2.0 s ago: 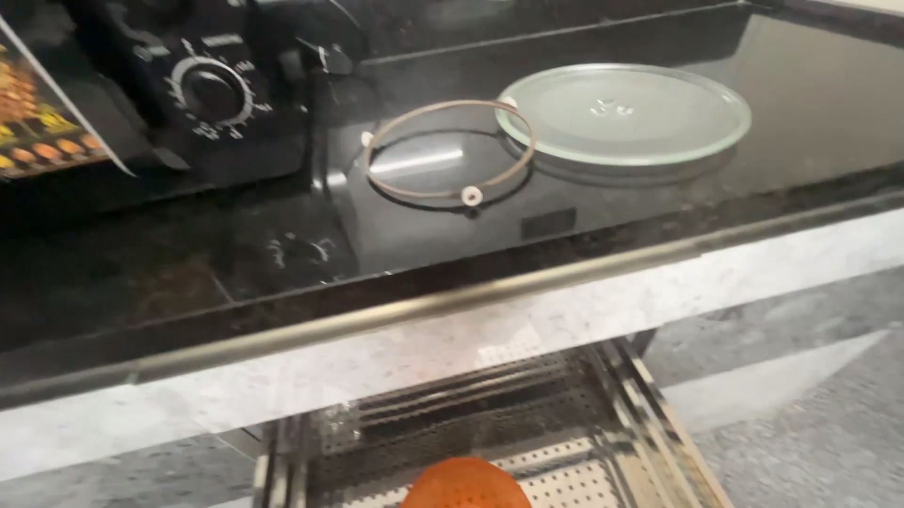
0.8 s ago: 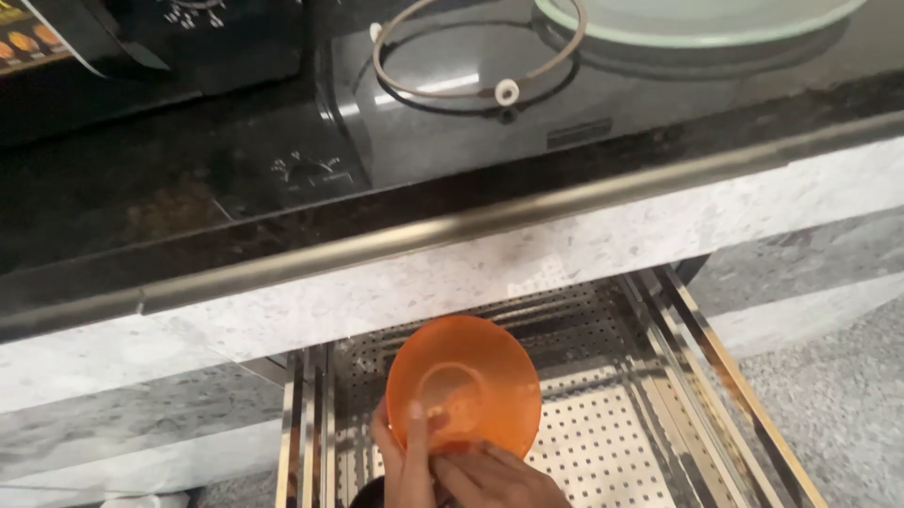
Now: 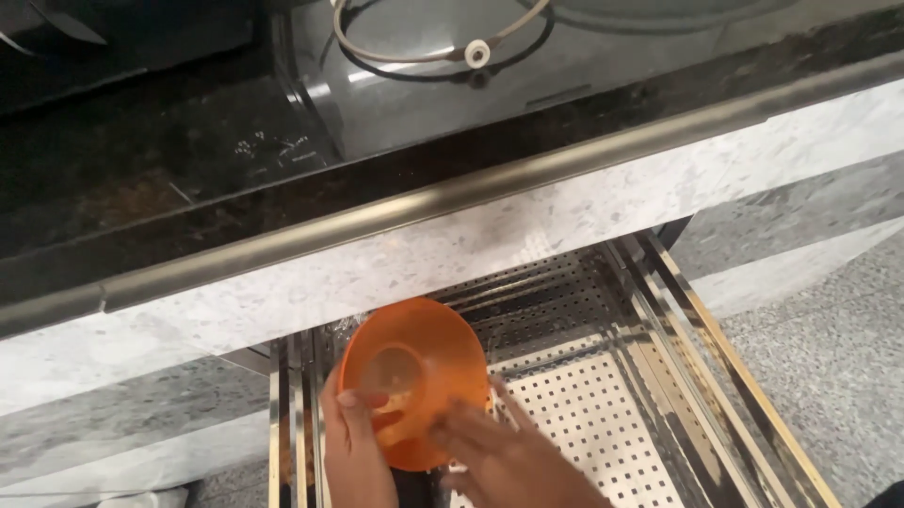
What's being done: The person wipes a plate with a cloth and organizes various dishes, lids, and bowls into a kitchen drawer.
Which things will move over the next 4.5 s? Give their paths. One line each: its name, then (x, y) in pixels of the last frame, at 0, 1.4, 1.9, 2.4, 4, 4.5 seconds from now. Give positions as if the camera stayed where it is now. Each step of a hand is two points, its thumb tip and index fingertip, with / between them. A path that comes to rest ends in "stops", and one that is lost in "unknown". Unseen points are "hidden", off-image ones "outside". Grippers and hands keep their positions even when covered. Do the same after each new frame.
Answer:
orange plastic bowl: (412, 381) (429, 380) (421, 377) (416, 374) (412, 380) (437, 357)
left hand: (344, 389)/(351, 363) (357, 385)/(359, 362) (352, 391)/(355, 363) (350, 383)/(351, 360) (344, 380)/(352, 364) (394, 357)/(382, 355)
right hand: (443, 490)/(434, 432) (466, 459)/(449, 439) (460, 461)/(442, 437) (462, 444)/(451, 424) unknown

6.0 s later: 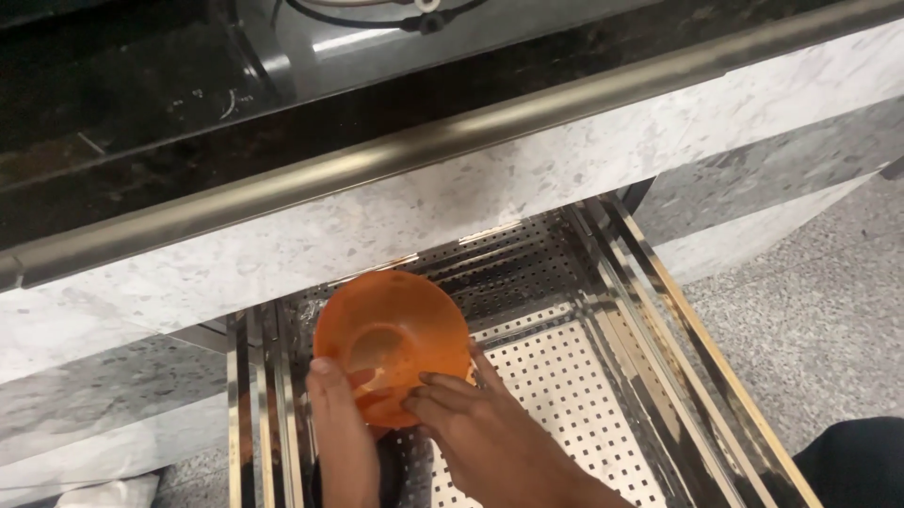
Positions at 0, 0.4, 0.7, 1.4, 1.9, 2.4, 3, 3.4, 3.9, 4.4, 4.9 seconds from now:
orange plastic bowl: (391, 346) (389, 351) (390, 349) (404, 351) (419, 343) (392, 355) (373, 353) (388, 356) (401, 346) (388, 347) (365, 346)
left hand: (313, 362)/(346, 356) (311, 363)/(346, 359) (314, 362)/(346, 360) (330, 356)/(354, 350) (349, 350)/(359, 337) (317, 363)/(337, 341) (292, 358)/(318, 343) (310, 356)/(324, 339) (346, 357)/(338, 337) (331, 356)/(329, 330) (294, 358)/(308, 335)
right hand: (442, 433)/(414, 406) (440, 438)/(415, 411) (441, 435)/(419, 409) (412, 456)/(395, 425) (431, 454)/(389, 402) (449, 442)/(410, 415) (426, 438)/(398, 405) (390, 474)/(371, 419) (418, 445)/(371, 396) (432, 418)/(394, 380) (393, 439)/(391, 401)

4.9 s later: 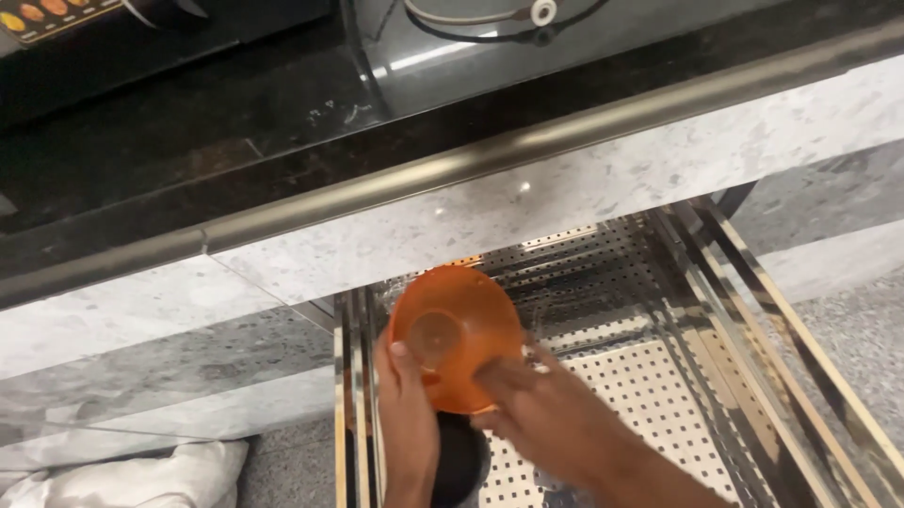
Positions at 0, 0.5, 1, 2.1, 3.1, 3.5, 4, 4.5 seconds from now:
orange plastic bowl: (456, 337) (461, 338) (490, 356) (445, 340) (479, 326) (449, 327) (425, 332) (423, 340)
left hand: (396, 342)/(403, 324) (396, 342)/(404, 320) (433, 339)/(440, 329) (388, 332)/(392, 319) (426, 317)/(420, 311) (404, 323)/(387, 322) (371, 340)/(374, 336) (373, 341)/(378, 336)
right hand: (481, 427)/(478, 391) (477, 429)/(475, 359) (483, 374)/(483, 338) (489, 412)/(472, 395) (469, 416)/(450, 385) (482, 399)/(461, 367) (472, 400)/(451, 371) (440, 425)/(432, 390)

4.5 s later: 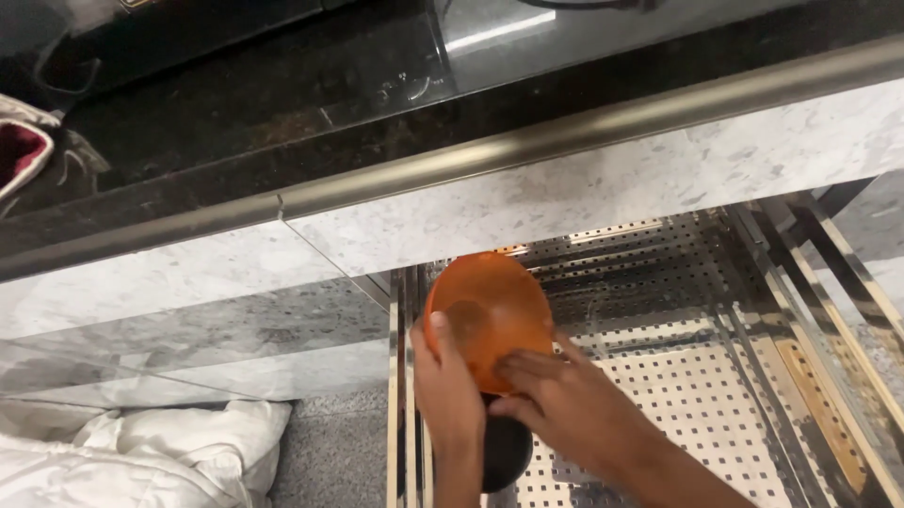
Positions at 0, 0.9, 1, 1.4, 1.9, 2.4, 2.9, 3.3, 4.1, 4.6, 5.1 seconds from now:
orange plastic bowl: (487, 319) (519, 302) (497, 312) (519, 314) (539, 305) (530, 307) (507, 305) (505, 301) (515, 301) (566, 355) (554, 335)
left hand: (439, 315)/(441, 311) (469, 317)/(465, 315) (447, 317)/(445, 327) (465, 312)/(461, 316) (471, 301)/(476, 288) (463, 303)/(462, 293) (447, 304)/(451, 299) (442, 304)/(453, 299) (474, 290)/(455, 282) (524, 304)/(534, 344) (494, 301)/(519, 331)
right hand: (501, 404)/(493, 369) (521, 392)/(489, 349) (547, 380)/(512, 349) (521, 405)/(484, 358) (517, 353)/(492, 295) (512, 347)/(505, 294) (549, 350)/(531, 326) (540, 374)/(503, 365) (526, 358)/(500, 338) (560, 286)/(550, 289) (538, 288)/(533, 265)

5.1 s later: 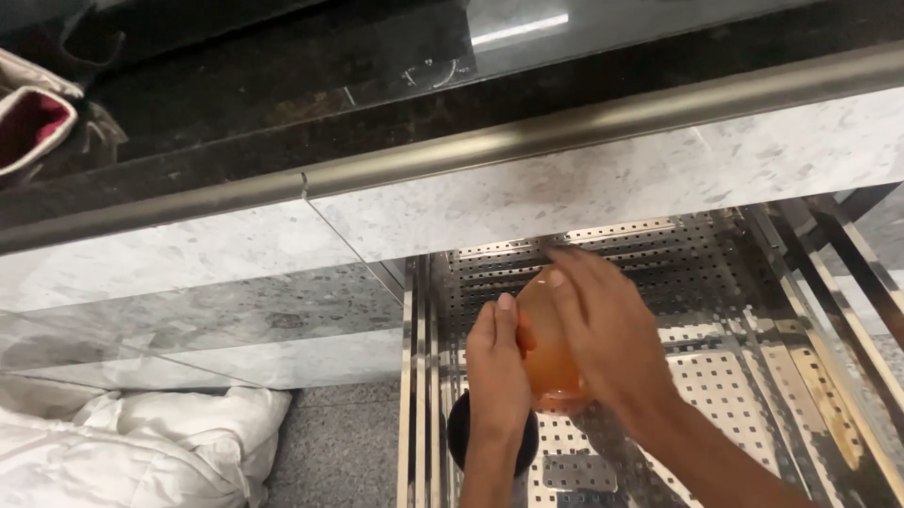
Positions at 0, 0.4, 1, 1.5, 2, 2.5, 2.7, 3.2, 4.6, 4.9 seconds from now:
orange plastic bowl: (561, 336) (562, 332) (552, 319) (559, 319) (549, 334) (549, 336) (552, 329) (551, 331) (540, 355) (545, 326)
left hand: (502, 300)/(525, 331) (503, 302)/(527, 334) (483, 301)/(512, 320) (503, 306)/(526, 321) (490, 300)/(515, 322) (491, 304)/(516, 330) (487, 304)/(516, 325) (492, 307)/(513, 339) (486, 308)/(515, 330) (477, 306)/(503, 336)
right hand: (548, 289)/(543, 265) (559, 296)/(557, 266) (566, 273)/(566, 250) (559, 277)/(583, 246) (554, 295)/(551, 257) (554, 289)/(544, 262) (586, 270)/(582, 255) (554, 291)/(560, 259) (524, 323)/(506, 294) (566, 281)/(576, 255)

